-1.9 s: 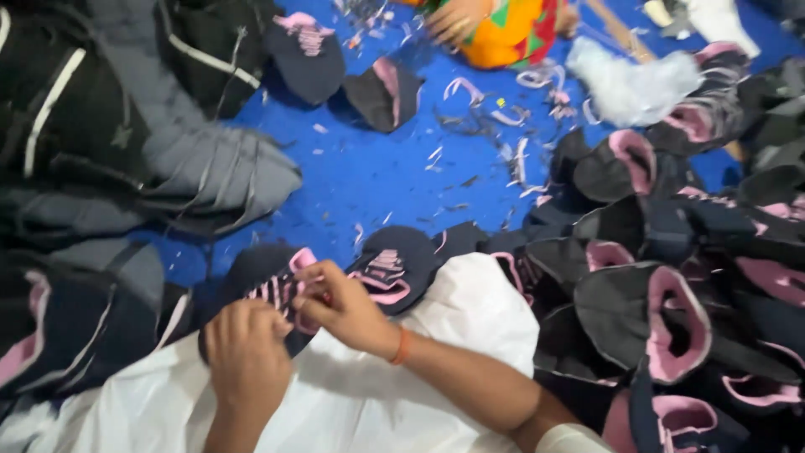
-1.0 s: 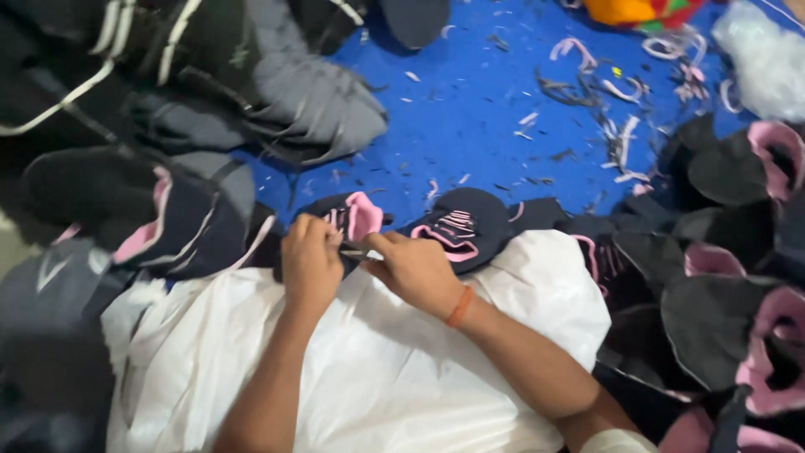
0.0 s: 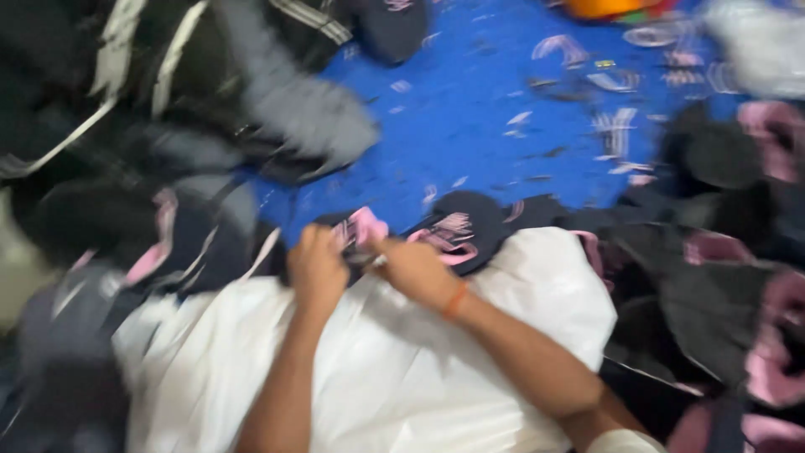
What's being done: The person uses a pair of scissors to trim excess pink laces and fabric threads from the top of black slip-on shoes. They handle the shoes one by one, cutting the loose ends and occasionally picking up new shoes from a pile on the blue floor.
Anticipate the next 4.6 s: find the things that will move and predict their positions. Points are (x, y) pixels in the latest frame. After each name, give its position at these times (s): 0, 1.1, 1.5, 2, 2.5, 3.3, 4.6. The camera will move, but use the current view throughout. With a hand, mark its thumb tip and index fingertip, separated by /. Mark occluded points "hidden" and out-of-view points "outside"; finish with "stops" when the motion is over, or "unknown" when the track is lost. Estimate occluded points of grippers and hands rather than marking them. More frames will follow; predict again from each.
navy shoe upper with pink laces: (345, 234) (350, 247) (352, 246) (341, 198) (323, 216) (340, 208) (299, 228)
red-handled thread snips: (372, 259) (391, 221) (392, 234) (414, 198) (402, 222) (393, 245) (346, 258)
left hand: (333, 244)/(333, 241) (337, 253)/(327, 241) (339, 259)/(315, 240) (346, 254)/(333, 235) (341, 272)/(332, 237) (344, 259)/(340, 259) (309, 270)/(319, 260)
right hand: (370, 272)/(375, 249) (378, 229)/(387, 224) (386, 243)/(396, 233) (391, 216)/(403, 204) (381, 235)/(378, 215) (366, 254)/(374, 244) (353, 269)/(358, 254)

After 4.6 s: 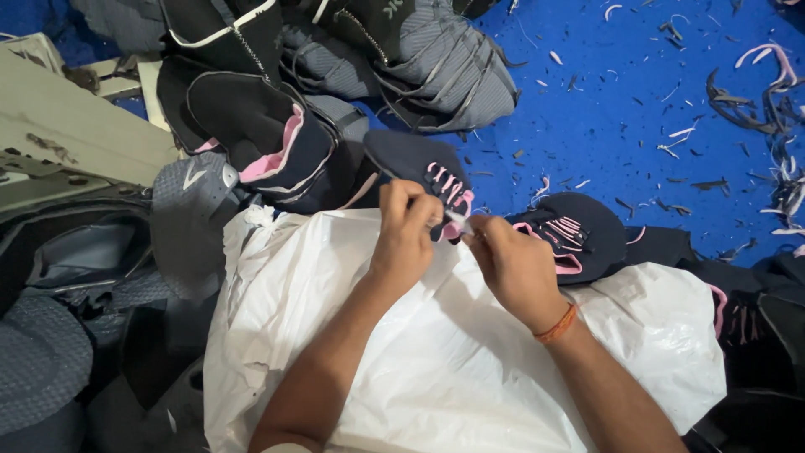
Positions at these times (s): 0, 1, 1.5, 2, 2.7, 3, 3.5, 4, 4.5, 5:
navy shoe upper with pink laces: (425, 176) (457, 185) (460, 184) (462, 192) (469, 203) (468, 192) (486, 178) (472, 201) (479, 188) (465, 187)
red-handled thread snips: (462, 224) (534, 224) (543, 225) (551, 221) (544, 234) (554, 223) (563, 220) (533, 236) (556, 222) (543, 228)
left hand: (419, 222)/(435, 217) (443, 216)/(374, 158) (447, 218)/(385, 152) (439, 222)/(378, 153) (452, 223)/(438, 193) (442, 216)/(383, 154) (442, 212)/(428, 177) (449, 215)/(445, 208) (426, 192)/(407, 171) (445, 214)/(453, 202)
right hand: (465, 238)/(476, 224) (492, 236)/(521, 213) (497, 241)/(526, 211) (500, 242)/(533, 217) (496, 241)/(530, 190) (505, 231)/(541, 182) (513, 225)/(547, 184) (487, 241)/(506, 202) (508, 226)/(536, 186) (504, 231)/(525, 191)

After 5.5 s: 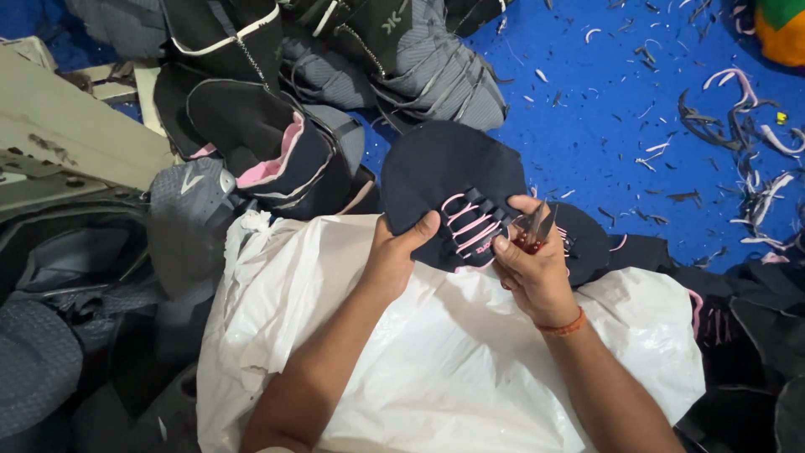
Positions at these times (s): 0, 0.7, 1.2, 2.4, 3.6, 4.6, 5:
navy shoe upper with pink laces: (453, 195) (454, 106) hidden hidden hidden hidden hidden
red-handled thread snips: (533, 230) (463, 192) (492, 185) (539, 209) (548, 213) (553, 219) (557, 220)
stack of grey shoe uppers: (444, 78) (444, 78) (444, 78) (444, 78) (444, 78) (424, 95) (411, 94)
left hand: (432, 217)/(437, 199) (432, 176)/(433, 170) (753, 447)/outside (356, 300)/(346, 295) (349, 310)/(349, 304) (426, 177)/(447, 145) (417, 131)/(447, 109)
right hand: (499, 238)/(513, 203) (447, 207)/(450, 208) (478, 205)/(492, 183) (523, 219)/(528, 207) (530, 219)/(539, 212) (536, 227)/(552, 216) (540, 225)/(553, 217)

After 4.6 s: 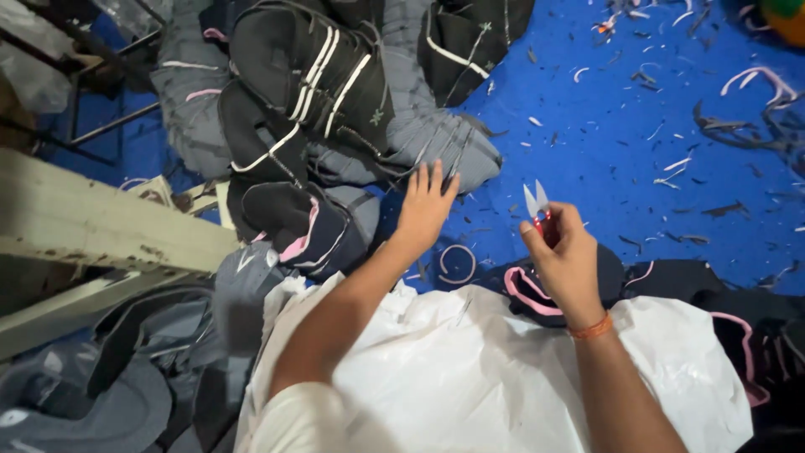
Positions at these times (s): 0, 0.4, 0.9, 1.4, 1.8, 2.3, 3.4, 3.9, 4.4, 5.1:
navy shoe upper with pink laces: (547, 282) (547, 282) (547, 282) (547, 282) (547, 282) (523, 239) (448, 238) (455, 243) (457, 238) (450, 215)
red-handled thread snips: (541, 214) (547, 215) (546, 213) (559, 209) (641, 209) (630, 200) (542, 237) (548, 239) (548, 238) (534, 248)
stack of grey shoe uppers: (438, 141) (426, 145) (405, 131) (414, 140) (402, 155) stops
left hand: (444, 206)/(454, 175) (432, 170)/(453, 147) (391, 139)/(423, 125) (401, 149)/(434, 141) (437, 248)/(445, 215) (514, 281)/(515, 262) (420, 261)/(423, 227) (429, 266)/(436, 237) (440, 260)/(446, 235) (452, 252)/(441, 242)
right hand: (524, 224)/(541, 212) (530, 222)/(545, 214) (528, 220)/(541, 212) (540, 217)/(553, 209) (628, 199)/(635, 199) (597, 196)/(602, 197) (505, 253)/(503, 218) (511, 256)/(508, 224) (508, 252)/(507, 220) (498, 245)/(503, 240)

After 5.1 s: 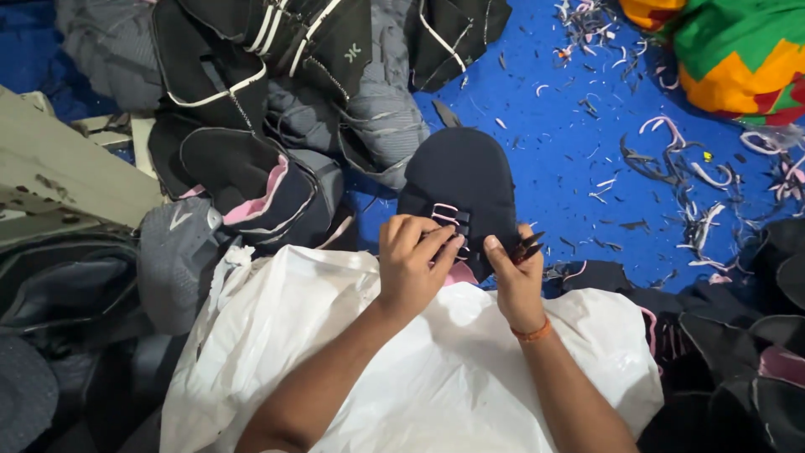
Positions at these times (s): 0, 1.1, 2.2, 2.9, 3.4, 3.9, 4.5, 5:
navy shoe upper with pink laces: (459, 201) (461, 198) (477, 202) (468, 233) (669, 173) (491, 192) stops
red-handled thread snips: (525, 248) (519, 258) (558, 243) (541, 245) (691, 240) (547, 245) (540, 255) (549, 248)
left hand: (459, 241)/(452, 228) (460, 236)/(452, 230) (390, 198)/(373, 186) (431, 228)/(442, 210) (405, 202)/(400, 190) (456, 245)/(463, 228) (473, 251)/(461, 228) (437, 217)/(429, 218)
right hand: (489, 241)/(494, 236) (486, 246)/(495, 246) (524, 234)/(530, 221) (505, 261)/(492, 225) (674, 199)/(660, 197) (505, 235)/(509, 226) (496, 241)/(506, 222) (504, 235)/(522, 217)

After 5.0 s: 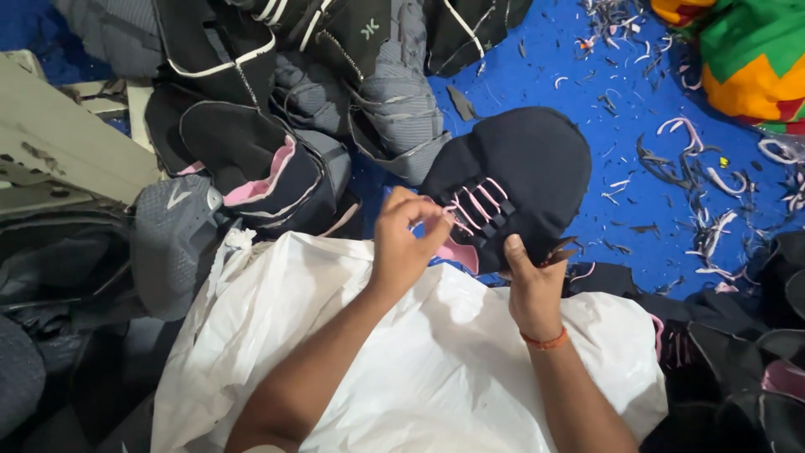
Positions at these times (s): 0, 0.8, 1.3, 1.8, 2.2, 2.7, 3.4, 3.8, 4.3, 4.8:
navy shoe upper with pink laces: (506, 189) (502, 204) (525, 195) (510, 207) (499, 216) (496, 217) (514, 220) (508, 227) (511, 225) (500, 228)
red-handled thread snips: (557, 253) (561, 263) (591, 257) (568, 266) (558, 269) (557, 277) (583, 283) (576, 285) (580, 285) (571, 285)
left hand: (447, 216)/(438, 217) (446, 227)/(442, 216) (394, 193)/(392, 183) (450, 238)/(443, 221) (431, 233)/(430, 228) (442, 236)/(438, 231) (446, 247)/(448, 236) (452, 255)/(461, 247) (454, 254)/(455, 245) (447, 245)/(445, 238)
right hand: (513, 238)/(531, 220) (515, 255)/(536, 222) (539, 252)/(556, 235) (521, 263)/(538, 228) (506, 265)/(519, 229) (504, 277)/(507, 261) (535, 272)/(551, 243) (529, 281)/(545, 240) (531, 281)/(544, 244) (522, 284)/(531, 252)

